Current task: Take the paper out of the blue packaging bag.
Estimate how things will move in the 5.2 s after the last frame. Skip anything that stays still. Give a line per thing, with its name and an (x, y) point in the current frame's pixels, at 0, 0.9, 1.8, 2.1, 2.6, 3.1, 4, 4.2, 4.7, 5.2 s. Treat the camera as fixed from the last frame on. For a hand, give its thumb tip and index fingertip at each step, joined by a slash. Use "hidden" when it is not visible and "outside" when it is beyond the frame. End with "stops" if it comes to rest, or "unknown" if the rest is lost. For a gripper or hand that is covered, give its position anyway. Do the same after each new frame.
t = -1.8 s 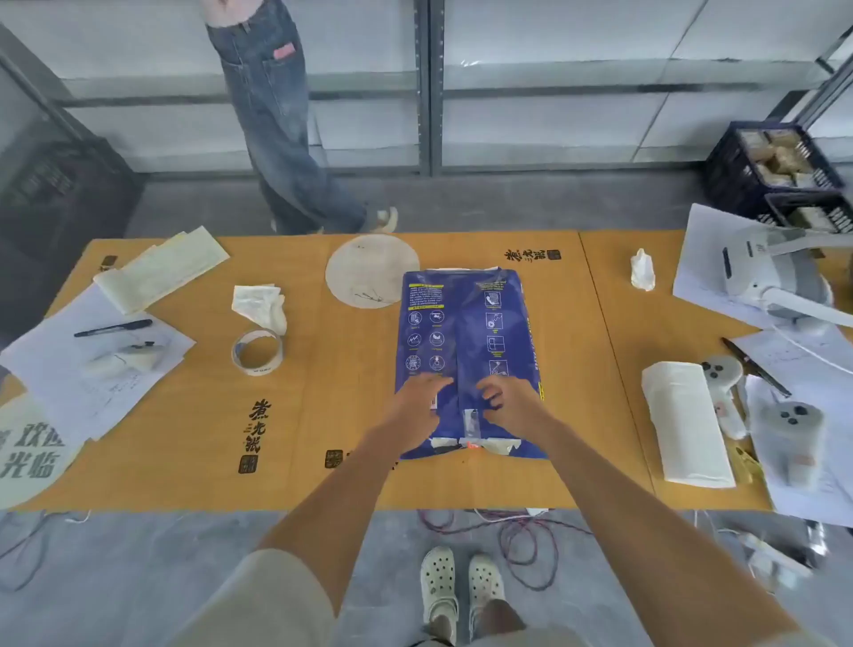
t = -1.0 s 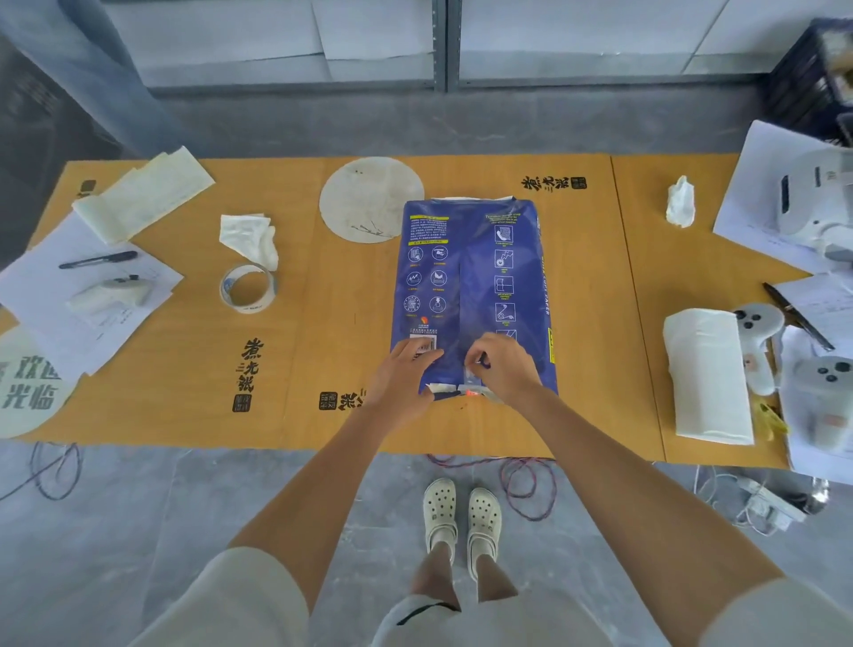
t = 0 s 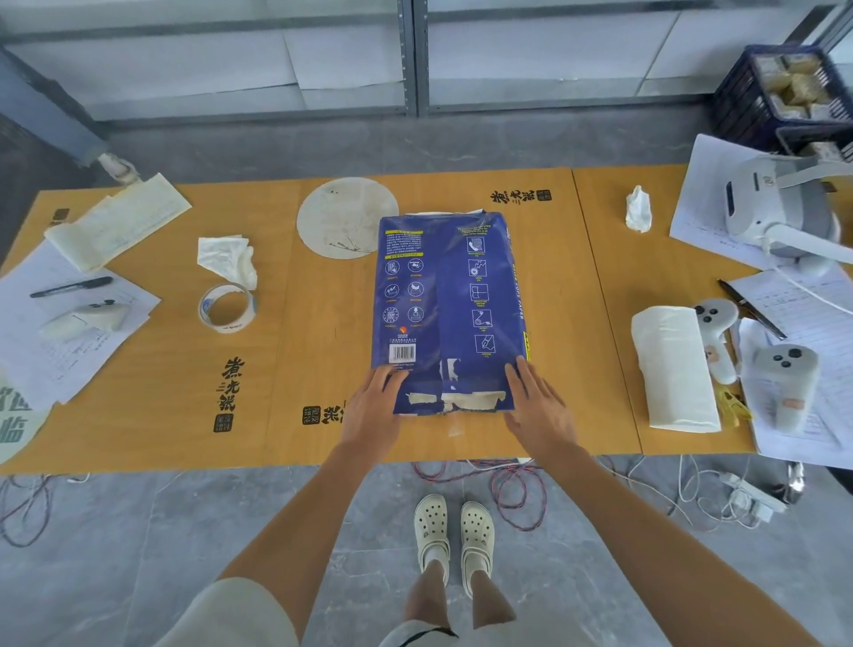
left hand: (391, 406)/(404, 365) (358, 365)/(350, 381) (352, 367)/(351, 376) (357, 365)/(344, 368) (370, 373)/(386, 362) (375, 377)/(380, 367) (380, 379)/(384, 374) (382, 379)/(383, 374) (382, 384)/(376, 378) (384, 423)/(377, 407)
right hand: (510, 427)/(514, 375) (551, 363)/(552, 389) (547, 371)/(551, 380) (549, 367)/(557, 375) (538, 371)/(531, 362) (530, 374)/(522, 367) (529, 374)/(517, 369) (518, 373)/(515, 369) (526, 378)/(539, 375) (527, 408)/(529, 396)

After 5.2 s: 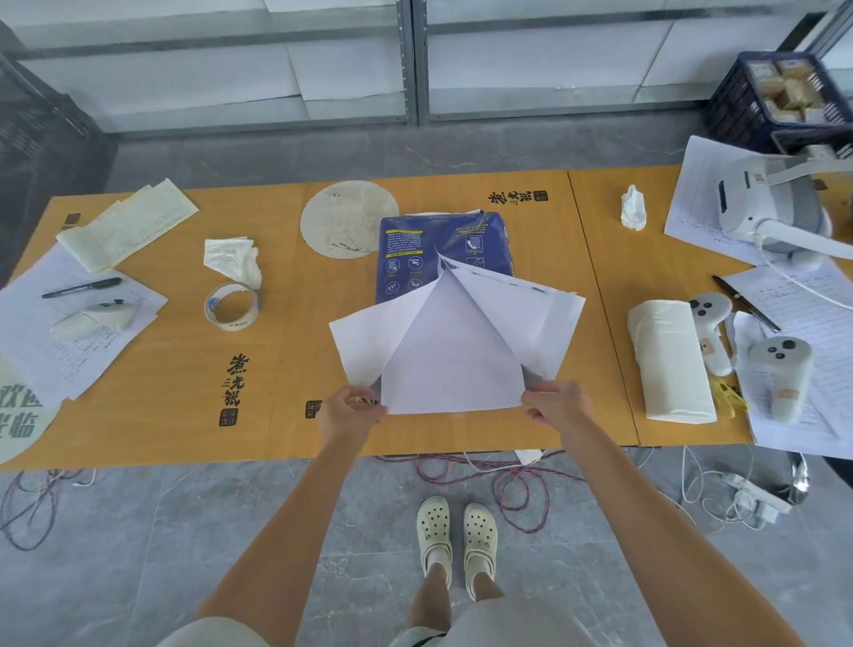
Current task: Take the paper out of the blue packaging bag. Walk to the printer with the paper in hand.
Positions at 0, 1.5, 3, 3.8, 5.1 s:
stack of white printer paper: (450, 347) (464, 428) (433, 555) outside hidden
left hand: (385, 414)/(378, 399) (405, 496)/(392, 433) outside/(301, 591) outside unknown
right hand: (525, 399)/(526, 387) (536, 479)/(524, 437) outside/(540, 541) outside unknown

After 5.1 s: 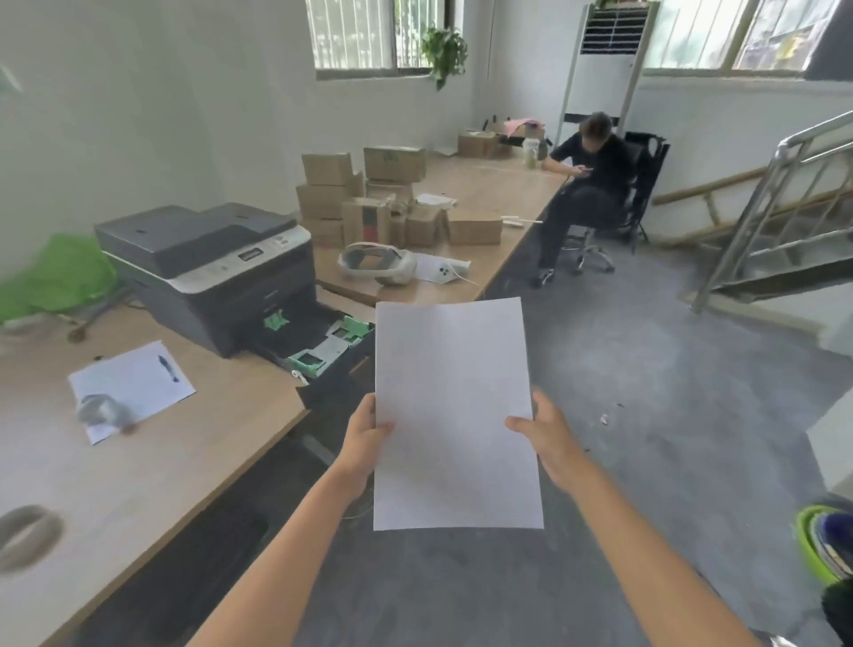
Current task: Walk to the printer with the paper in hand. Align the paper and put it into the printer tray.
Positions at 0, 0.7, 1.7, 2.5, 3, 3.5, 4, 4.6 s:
stack of white printer paper: (454, 414) (271, 331) (191, 355) (176, 338) (175, 337) (184, 362) (176, 351) (156, 334)
left hand: (389, 427)/(399, 400) (227, 361)/(223, 341) (171, 390)/(173, 372) (104, 359)/(125, 345) (107, 367)/(98, 357) (132, 402)/(134, 393) (111, 393)/(60, 413) (115, 357)/(119, 346)
right hand: (506, 423)/(504, 392) (303, 319)/(296, 302) (236, 346)/(228, 348) (202, 309)/(204, 314) (207, 305)/(201, 303) (227, 342)/(223, 341) (220, 330)/(210, 319) (221, 324)/(220, 325)

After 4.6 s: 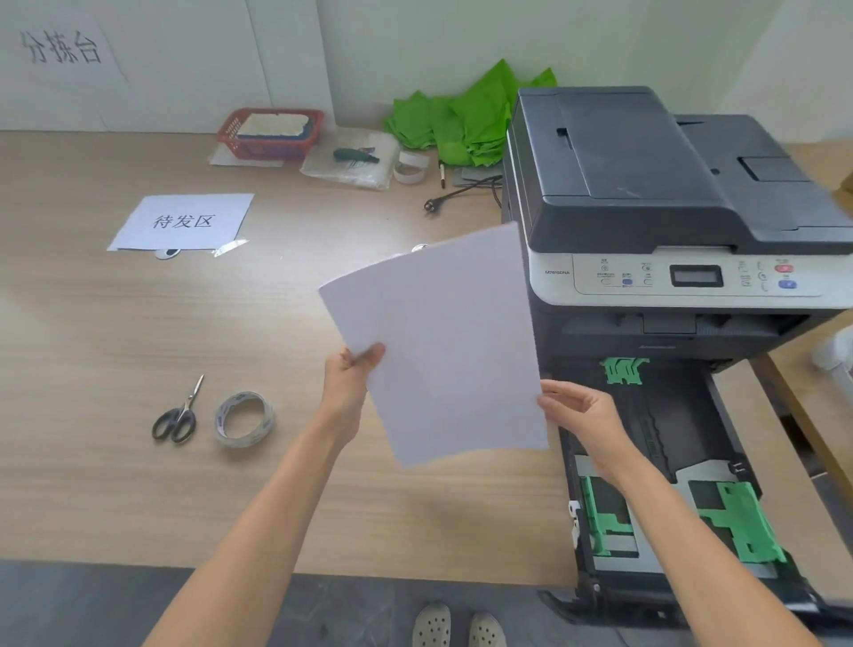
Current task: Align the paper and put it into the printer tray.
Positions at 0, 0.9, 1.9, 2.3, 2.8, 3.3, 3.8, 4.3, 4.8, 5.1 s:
stack of white printer paper: (446, 347) (491, 351) (731, 415) (684, 481) (652, 468) (643, 458) (641, 459) (657, 462) stops
left hand: (383, 347)/(393, 341) (429, 363)/(440, 360) (674, 417)/(685, 409) (633, 467)/(611, 457) (605, 452)/(595, 447) (597, 444)/(590, 440) (591, 449)/(575, 437) (598, 432)/(596, 438) (588, 460)/(587, 454) (592, 476)/(588, 471)
right hand: (534, 396)/(534, 380) (557, 362)/(548, 361) (835, 426)/(811, 408) (771, 476)/(764, 472) (725, 457)/(714, 449) (718, 451)/(707, 448) (740, 455)/(718, 446) (759, 442)/(753, 458) (799, 468)/(780, 465) (812, 480)/(787, 480)

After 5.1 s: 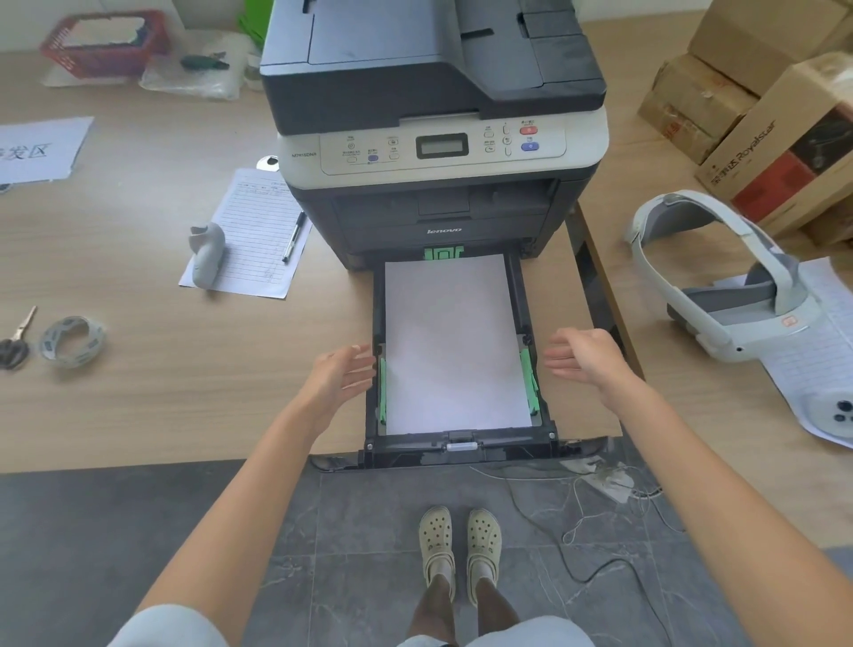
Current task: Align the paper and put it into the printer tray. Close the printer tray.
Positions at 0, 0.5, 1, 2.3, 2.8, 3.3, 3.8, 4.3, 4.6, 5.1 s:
stack of white printer paper: (452, 341) (452, 341) (452, 341) (452, 341) (452, 341) (452, 341) (453, 336) (454, 305) (452, 290) (450, 265)
black printer paper tray: (453, 355) (453, 355) (453, 355) (453, 355) (453, 355) (453, 358) (454, 351) (455, 319) (453, 305) (451, 283)
left hand: (359, 352)/(370, 351) (392, 404)/(383, 360) (376, 400)/(372, 368) (378, 386)/(382, 373) (288, 419)/(311, 390) (376, 476)/(323, 436) (379, 460)/(318, 427) (382, 408)/(328, 379) (385, 376)/(323, 353) (387, 313)/(336, 297)
right hand: (556, 336)/(548, 340) (526, 383)/(530, 365) (537, 371)/(533, 353) (529, 374)/(533, 368) (626, 423)/(607, 409) (541, 473)/(575, 444) (536, 455)/(572, 440) (528, 403)/(560, 388) (524, 369)/(551, 360) (518, 302)/(542, 294)

